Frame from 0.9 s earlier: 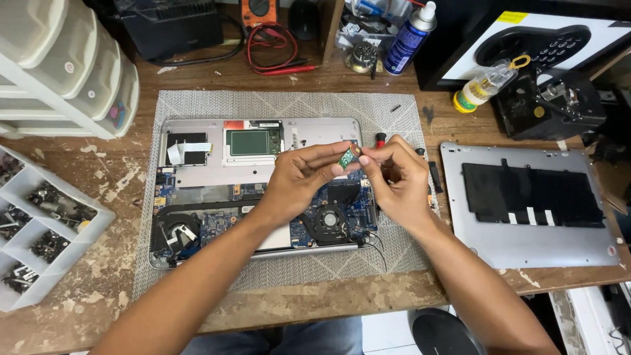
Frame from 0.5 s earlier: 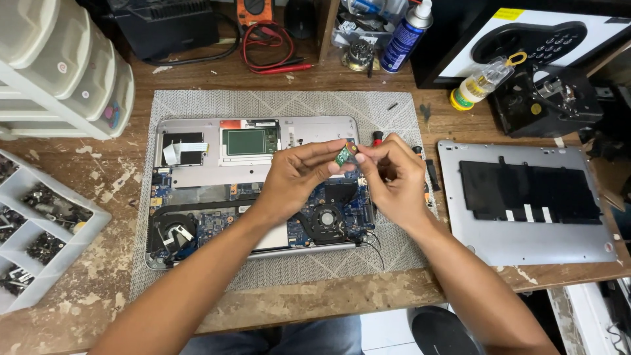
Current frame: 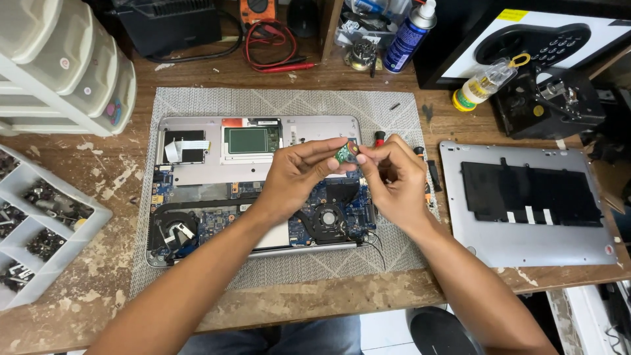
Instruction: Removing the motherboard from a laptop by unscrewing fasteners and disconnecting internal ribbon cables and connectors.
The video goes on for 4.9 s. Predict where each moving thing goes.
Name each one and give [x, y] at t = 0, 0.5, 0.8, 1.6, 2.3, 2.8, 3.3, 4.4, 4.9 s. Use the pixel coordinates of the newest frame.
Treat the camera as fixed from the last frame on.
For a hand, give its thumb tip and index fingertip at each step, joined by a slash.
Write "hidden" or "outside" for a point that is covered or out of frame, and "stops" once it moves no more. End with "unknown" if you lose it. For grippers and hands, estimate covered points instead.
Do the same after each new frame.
small green circuit board: [346, 153] [347, 157] [345, 162] [343, 168] [342, 168] [342, 168] [343, 164] [347, 155] [346, 154]
left hand: [341, 163]/[347, 139] [346, 168]/[348, 141] [347, 171]/[345, 143] [344, 173]/[339, 155] [347, 172]/[341, 152] [347, 172]/[340, 151] [347, 176]/[340, 149] [346, 170]/[346, 136] [341, 166]/[340, 135]
right hand: [362, 155]/[360, 153] [358, 159]/[358, 157] [354, 169]/[352, 166] [357, 173]/[348, 166] [357, 172]/[349, 168] [357, 173]/[351, 168] [356, 170]/[349, 163] [359, 154]/[358, 150] [359, 154]/[358, 149]

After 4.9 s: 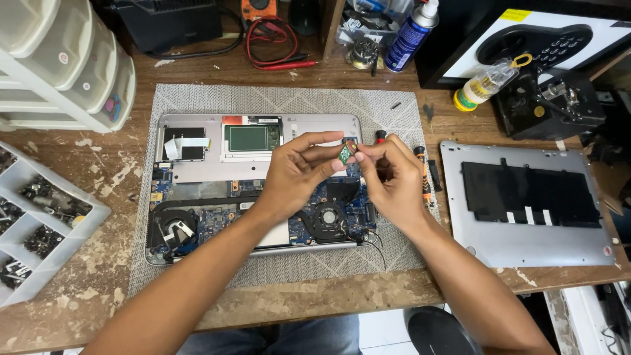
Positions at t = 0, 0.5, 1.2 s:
left hand: [342, 164]/[342, 134] [347, 171]/[337, 139] [347, 170]/[340, 159]
right hand: [360, 153]/[359, 148] [355, 170]/[348, 163] [388, 146]/[382, 141]

